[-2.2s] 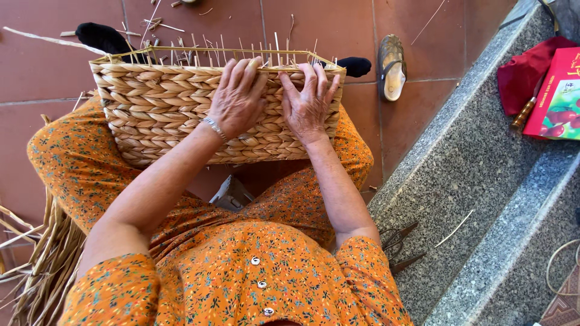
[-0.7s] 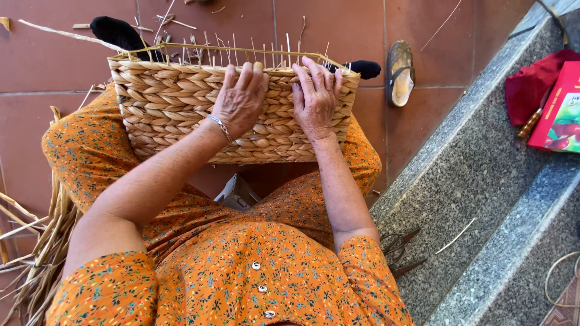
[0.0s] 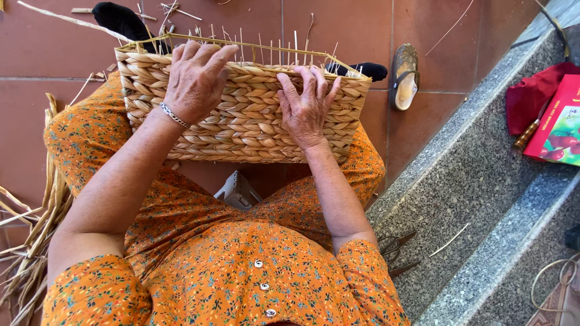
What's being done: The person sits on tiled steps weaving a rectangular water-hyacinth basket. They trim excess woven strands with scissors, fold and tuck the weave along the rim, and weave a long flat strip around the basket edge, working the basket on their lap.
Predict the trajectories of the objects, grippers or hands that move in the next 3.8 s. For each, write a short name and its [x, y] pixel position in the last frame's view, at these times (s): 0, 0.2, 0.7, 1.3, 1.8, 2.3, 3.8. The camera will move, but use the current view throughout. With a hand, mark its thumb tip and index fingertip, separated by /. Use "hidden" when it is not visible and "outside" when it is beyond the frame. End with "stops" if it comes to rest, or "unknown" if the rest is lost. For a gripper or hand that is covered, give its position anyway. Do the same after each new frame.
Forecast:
woven water-hyacinth basket: [241, 105] [244, 104] [253, 106] [259, 106] [267, 103] [272, 103] [278, 103]
left hand: [222, 72]/[234, 50] [226, 69]/[246, 55] [231, 82]/[240, 66] [218, 92]/[235, 71] [190, 84]/[198, 63] [191, 73]/[186, 49] [222, 95]/[207, 56]
right hand: [279, 90]/[279, 75] [280, 89]/[281, 74] [259, 88]/[253, 69] [266, 89]/[255, 72] [270, 84]/[263, 68] [248, 82]/[239, 57] [232, 82]/[227, 58]

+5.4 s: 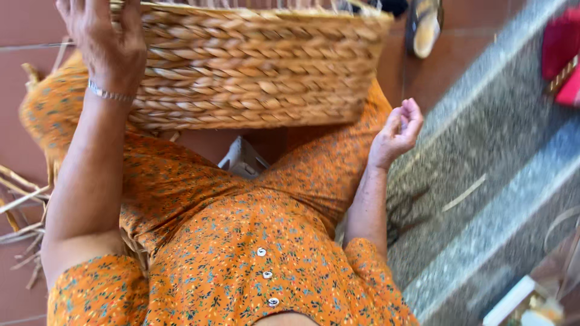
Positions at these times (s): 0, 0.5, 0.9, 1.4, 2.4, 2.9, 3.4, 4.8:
woven water-hyacinth basket: [249, 63] [210, 71] [200, 63] [234, 62] [245, 66] [242, 68] [247, 67] [256, 71]
dark metal scissors: [405, 204] [405, 204] [405, 203] [434, 146] [293, 57] [294, 55] [294, 54] [269, 30]
left hand: [123, 10]/outside [199, 33]/[211, 31] [134, 13]/[145, 10] [192, 39]/[190, 37] [230, 46]/[229, 43] [226, 40]/[226, 38] [238, 38]/[235, 35] [212, 39]/[209, 42]
right hand: [399, 109]/[410, 102] [370, 204]/[375, 206] [377, 196]/[393, 200] [424, 139]/[429, 131] [285, 78]/[274, 42] [278, 75]/[270, 38] [270, 79]/[271, 37] [275, 71]/[258, 25]

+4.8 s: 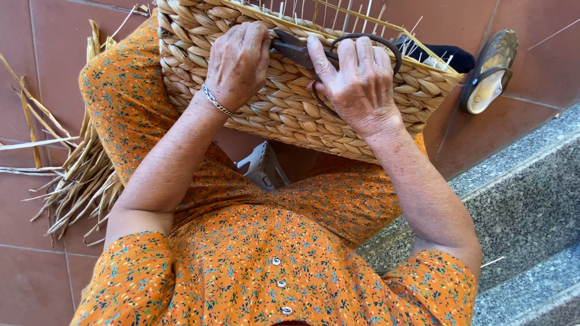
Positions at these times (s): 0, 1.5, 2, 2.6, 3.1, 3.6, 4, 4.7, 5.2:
woven water-hyacinth basket: [299, 80] [288, 83] [277, 77] [258, 66] [258, 57] [323, 36] [330, 61] [334, 64] [384, 52]
dark metal scissors: [326, 62] [474, 202] [427, 241] [426, 248] stops
left hand: [267, 39]/[262, 41] [119, 31]/[118, 39] unknown
right hand: [317, 86]/[315, 39] [469, 194]/[487, 192] [426, 236]/[439, 234] [413, 145]/[425, 136] [377, 110]/[389, 99] [351, 138]/[385, 133] [296, 157]/[305, 155] [296, 149]/[307, 143] [401, 161]/[425, 148]

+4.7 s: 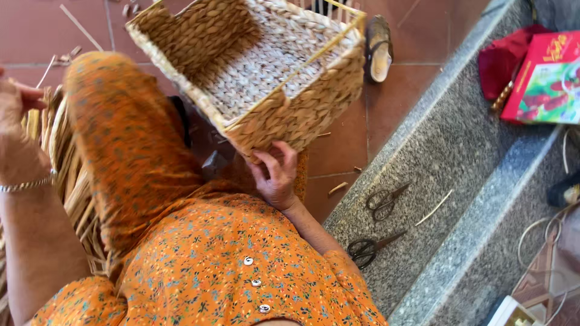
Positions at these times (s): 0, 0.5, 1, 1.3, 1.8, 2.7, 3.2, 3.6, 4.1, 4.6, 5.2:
woven water-hyacinth basket: [254, 71] [285, 46] [287, 46] [291, 44] [285, 40] [253, 64] stops
long flat water-hyacinth strip: hidden hidden [155, 176] [144, 188] [135, 172] [203, 108] [192, 105] [221, 131] [222, 160] [226, 167] [223, 168]
left hand: [8, 91]/[15, 82] [81, 140]/[81, 137] [164, 163]/[149, 150] [155, 172]/[144, 161] [141, 156]/[138, 154] [130, 142]/[125, 135] [143, 124]/[130, 106] [237, 129]/[241, 100] [262, 107]/[263, 108] [259, 123]/[258, 120] [252, 115]/[256, 101]
right hand: [250, 162]/[257, 151] [340, 137]/[355, 121] [374, 118]/[391, 96] [379, 116]/[397, 96] [376, 107]/[393, 88] [454, 18]/[433, 6] [456, 62]/[450, 42] [339, 94]/[340, 73] [279, 119]/[283, 112] [273, 120]/[278, 120] [287, 118]/[285, 115]

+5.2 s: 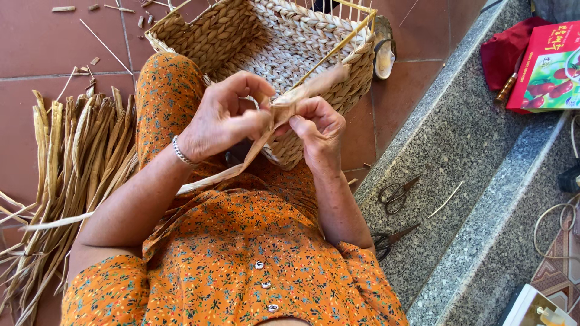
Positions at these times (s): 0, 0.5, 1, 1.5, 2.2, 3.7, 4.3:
long flat water-hyacinth strip: [237, 169] [232, 167] [270, 115] [258, 101] [239, 153] [340, 125] [289, 142]
left hand: [264, 116]/[268, 102] [268, 114]/[269, 111] [272, 117]/[262, 108] [28, 50]/[46, 57] outside [18, 166]/[6, 169] [227, 180]/[224, 133]
right hand: [297, 117]/[295, 115] [278, 120]/[275, 109] [282, 122]/[281, 112] [405, 126]/[398, 119] [402, 162]/[413, 162] [396, 143]/[392, 138] [345, 147]/[344, 146]

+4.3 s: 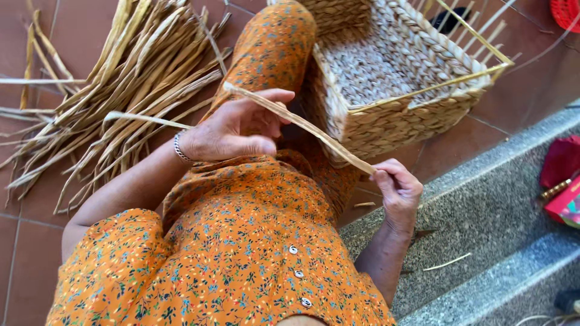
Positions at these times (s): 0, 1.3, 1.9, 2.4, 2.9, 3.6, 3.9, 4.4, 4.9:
woven water-hyacinth basket: [390, 72] [390, 72] [377, 65] [372, 62] [357, 67] [347, 64] [345, 65] [346, 64] [337, 63]
long flat water-hyacinth strip: [326, 140] [345, 104] [371, 131] [368, 52] [369, 74] [370, 103] [381, 118] [363, 198] [313, 197]
left hand: [266, 147]/[283, 103] [334, 79]/[334, 79] [342, 86]/[340, 84] [338, 106]/[342, 101] [336, 113]/[353, 95] [344, 108]/[348, 96] [344, 107]/[335, 105] [345, 108]/[344, 98] [341, 90]/[334, 93]
right hand: [377, 171]/[376, 170] [354, 121]/[352, 121] [371, 157]/[391, 144] unknown

